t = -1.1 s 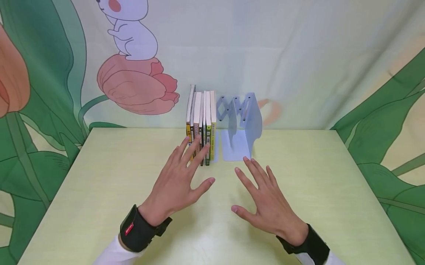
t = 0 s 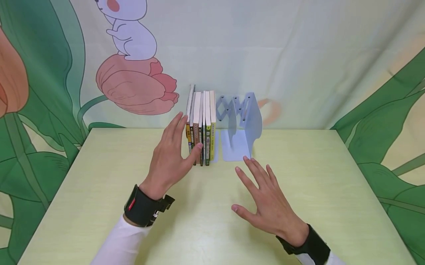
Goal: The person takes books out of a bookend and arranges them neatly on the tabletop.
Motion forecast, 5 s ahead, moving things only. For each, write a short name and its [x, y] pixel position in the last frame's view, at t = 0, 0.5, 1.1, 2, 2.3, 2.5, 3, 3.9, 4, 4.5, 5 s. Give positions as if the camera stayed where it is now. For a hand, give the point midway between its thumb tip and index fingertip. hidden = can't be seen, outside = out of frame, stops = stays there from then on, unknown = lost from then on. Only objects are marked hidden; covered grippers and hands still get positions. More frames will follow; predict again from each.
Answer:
left hand: [190, 130] [187, 124] [186, 123] [188, 125] [187, 125] [187, 126] [186, 125] [186, 126] [186, 126] [186, 124] [186, 122]

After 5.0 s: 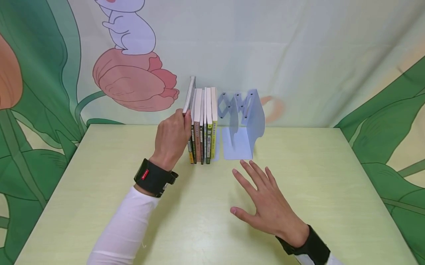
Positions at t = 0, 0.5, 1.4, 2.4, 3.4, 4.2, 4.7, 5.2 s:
blue National Geography book: [189, 116] [189, 115] [188, 108] [184, 94] [182, 77] [197, 76] [215, 102] [224, 124]
left hand: [186, 120] [185, 117] [183, 109] [175, 96] [163, 84] [162, 91] [171, 108] [180, 121]

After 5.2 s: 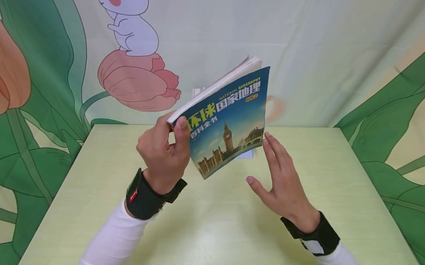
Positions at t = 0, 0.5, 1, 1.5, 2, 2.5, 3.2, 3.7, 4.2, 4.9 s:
blue National Geography book: [226, 123] [230, 141] [230, 152] [229, 160] [227, 163] [229, 160] [236, 152] [235, 151] [232, 158] [231, 166]
left hand: [183, 120] [189, 132] [188, 134] [189, 136] [188, 135] [189, 128] [199, 153] [198, 153] [195, 154] [197, 158]
right hand: [248, 156] [254, 148] [254, 146] [250, 149] [249, 154] [253, 154] [257, 153] [258, 150] [253, 156] [251, 162]

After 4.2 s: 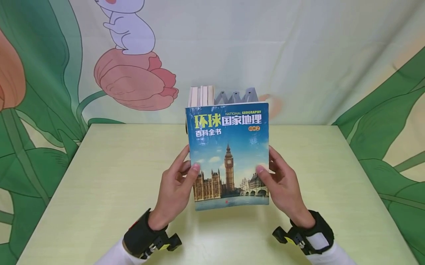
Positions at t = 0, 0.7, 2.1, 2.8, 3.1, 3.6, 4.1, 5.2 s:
blue National Geography book: [229, 156] [229, 164] [252, 180] [260, 186] stops
left hand: [192, 153] [194, 156] [219, 171] [225, 176] [227, 176] [228, 177] [228, 177] [224, 176]
right hand: [250, 154] [249, 161] [266, 173] [271, 178] stops

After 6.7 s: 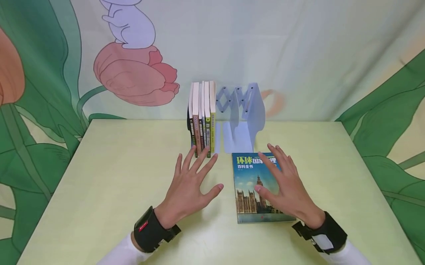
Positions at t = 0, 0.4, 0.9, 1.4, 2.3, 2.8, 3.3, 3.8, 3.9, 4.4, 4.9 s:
left hand: [214, 166] [212, 164] [208, 159] [202, 150] [189, 131] [187, 123] stops
right hand: [248, 166] [241, 167] [236, 168] [233, 169] unknown

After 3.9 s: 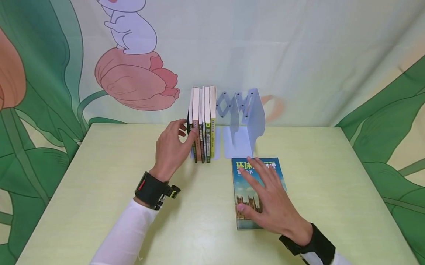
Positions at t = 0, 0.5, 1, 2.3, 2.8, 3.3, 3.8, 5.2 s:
thin book with black spine: [191, 124] [189, 123] [189, 123] [189, 117] [188, 114] [187, 111] [187, 106] [187, 97]
left hand: [189, 126] [187, 127] [187, 128] [186, 122] [186, 119] [186, 115] [185, 112] [184, 107]

